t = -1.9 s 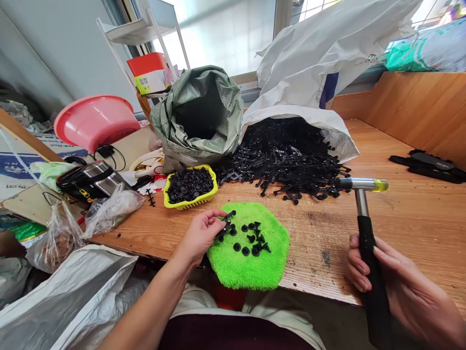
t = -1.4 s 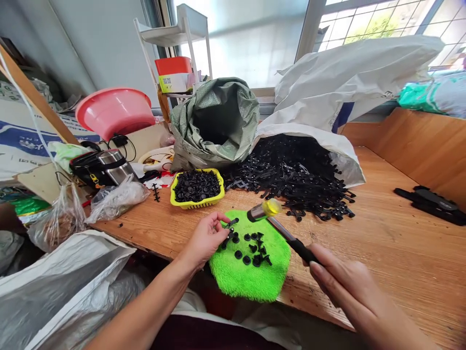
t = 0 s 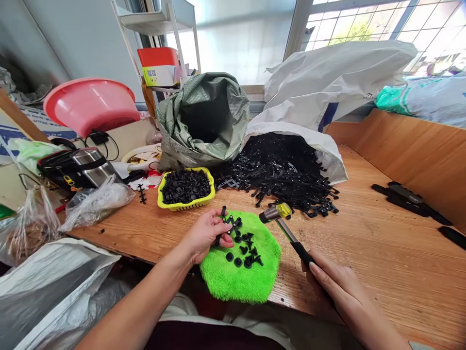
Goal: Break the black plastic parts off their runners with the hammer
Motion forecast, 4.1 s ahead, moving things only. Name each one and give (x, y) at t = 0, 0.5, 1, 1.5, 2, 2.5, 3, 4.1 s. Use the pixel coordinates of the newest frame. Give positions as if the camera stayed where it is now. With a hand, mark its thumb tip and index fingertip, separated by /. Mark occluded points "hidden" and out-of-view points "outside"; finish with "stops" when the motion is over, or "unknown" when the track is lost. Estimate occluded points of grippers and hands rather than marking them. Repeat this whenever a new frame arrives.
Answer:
hammer with black grip and yellow tip: (301, 251) (287, 248) (280, 251) (301, 264) (297, 265) (300, 263) (273, 273) (312, 260)
black plastic branched runner: (226, 225) (227, 226) (227, 224) (217, 272) (218, 274) (217, 276) (216, 275) (237, 217)
left hand: (235, 226)/(229, 217) (236, 228)/(225, 217) (231, 223)/(221, 215) (223, 262)/(226, 251) (223, 261)/(227, 253) (222, 260)/(227, 255) (221, 262)/(222, 270) (239, 220)/(231, 215)
right hand: (314, 268)/(298, 258) (298, 262)/(290, 262) (292, 264)/(285, 270) (314, 288)/(308, 291) (315, 298)/(304, 293) (311, 283)/(295, 283) (291, 287)/(283, 287) (313, 264)/(313, 282)

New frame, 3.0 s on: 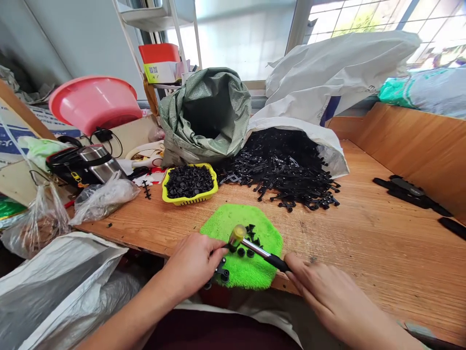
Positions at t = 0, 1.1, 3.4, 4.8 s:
hammer with black grip and yellow tip: (275, 262) (313, 249) (369, 252) (368, 260)
black plastic branched runner: (221, 264) (240, 210) hidden hidden
left hand: (225, 252)/(226, 260) (242, 213)/(234, 208) (201, 203)/(199, 207) (212, 228)/(222, 230)
right hand: (293, 273)/(285, 275) (314, 253)/(314, 270) (373, 265)/(355, 263) (369, 265)/(357, 262)

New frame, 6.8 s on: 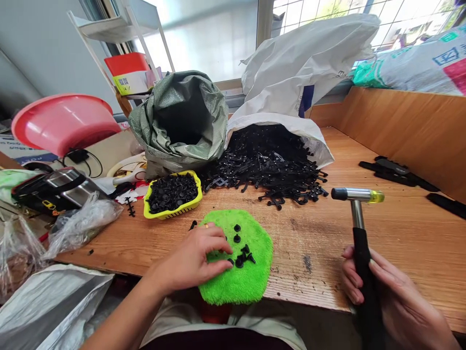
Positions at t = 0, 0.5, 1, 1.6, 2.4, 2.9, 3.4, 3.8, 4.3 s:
hammer with black grip and yellow tip: (362, 253) (363, 247) (360, 249) (360, 248) (309, 246) (280, 244) (273, 247) (261, 246) (264, 247)
black plastic branched runner: (194, 228) (194, 228) (186, 231) (206, 230) (204, 236) (200, 237) (199, 238) (200, 240) (196, 239)
left hand: (230, 264)/(232, 260) (190, 221)/(188, 230) (193, 227)/(193, 231) (217, 229)/(214, 225) (218, 231)/(214, 228) (218, 232)/(213, 230) (217, 232)/(214, 231) (217, 233)/(213, 231) (215, 231)/(210, 229)

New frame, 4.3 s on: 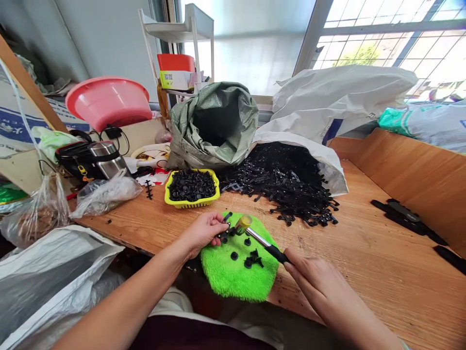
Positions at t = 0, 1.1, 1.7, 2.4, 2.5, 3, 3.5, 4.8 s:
hammer with black grip and yellow tip: (276, 253) (296, 268) (290, 268) (283, 273) (299, 265) (296, 272) (280, 274) (276, 268)
black plastic branched runner: (226, 228) (224, 238) (225, 238) (225, 237) (227, 236) (226, 238) (224, 237) (222, 233)
left hand: (231, 228)/(226, 225) (236, 243)/(226, 233) stops
right hand: (287, 262)/(283, 271) (309, 282)/(304, 299) (304, 283)/(300, 295) (298, 289)/(290, 292) (309, 286)/(299, 290) (308, 288)/(303, 300) (299, 287)/(293, 294) (290, 283)/(285, 289)

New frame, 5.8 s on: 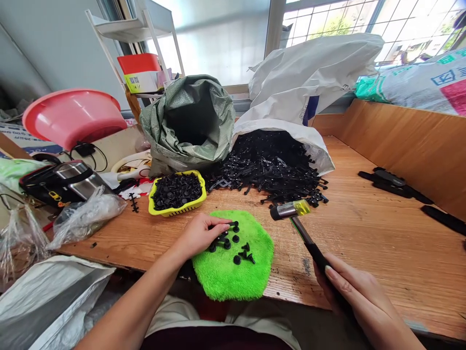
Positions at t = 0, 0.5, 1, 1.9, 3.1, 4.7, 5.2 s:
hammer with black grip and yellow tip: (301, 241) (282, 232) (271, 237) (317, 252) (285, 245) hidden (361, 254)
black plastic branched runner: (222, 236) (224, 236) (222, 237) (223, 211) (226, 219) outside hidden
left hand: (229, 227)/(232, 224) (228, 227)/(231, 225) (226, 226)/(230, 230) (225, 214)/(218, 213) (229, 223)/(221, 218) outside (176, 214)/(175, 217)

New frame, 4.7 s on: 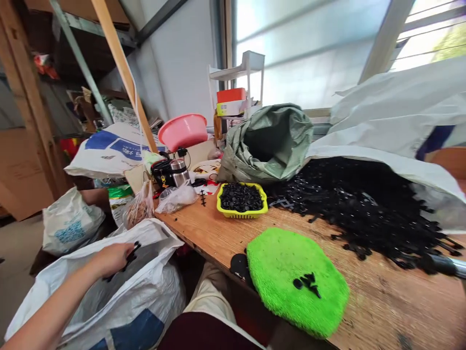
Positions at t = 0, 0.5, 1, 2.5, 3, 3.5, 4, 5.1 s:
black plastic branched runner: hidden hidden hidden (289, 250) (288, 241) (288, 233) (288, 233) (286, 243)
left hand: (125, 262)/(125, 262) (246, 215)/(243, 217) (288, 198)/(292, 205) (284, 251)/(299, 257) (303, 255)/(314, 266) (311, 277)/(313, 283) (306, 271)/(310, 279) (288, 245)/(280, 241)

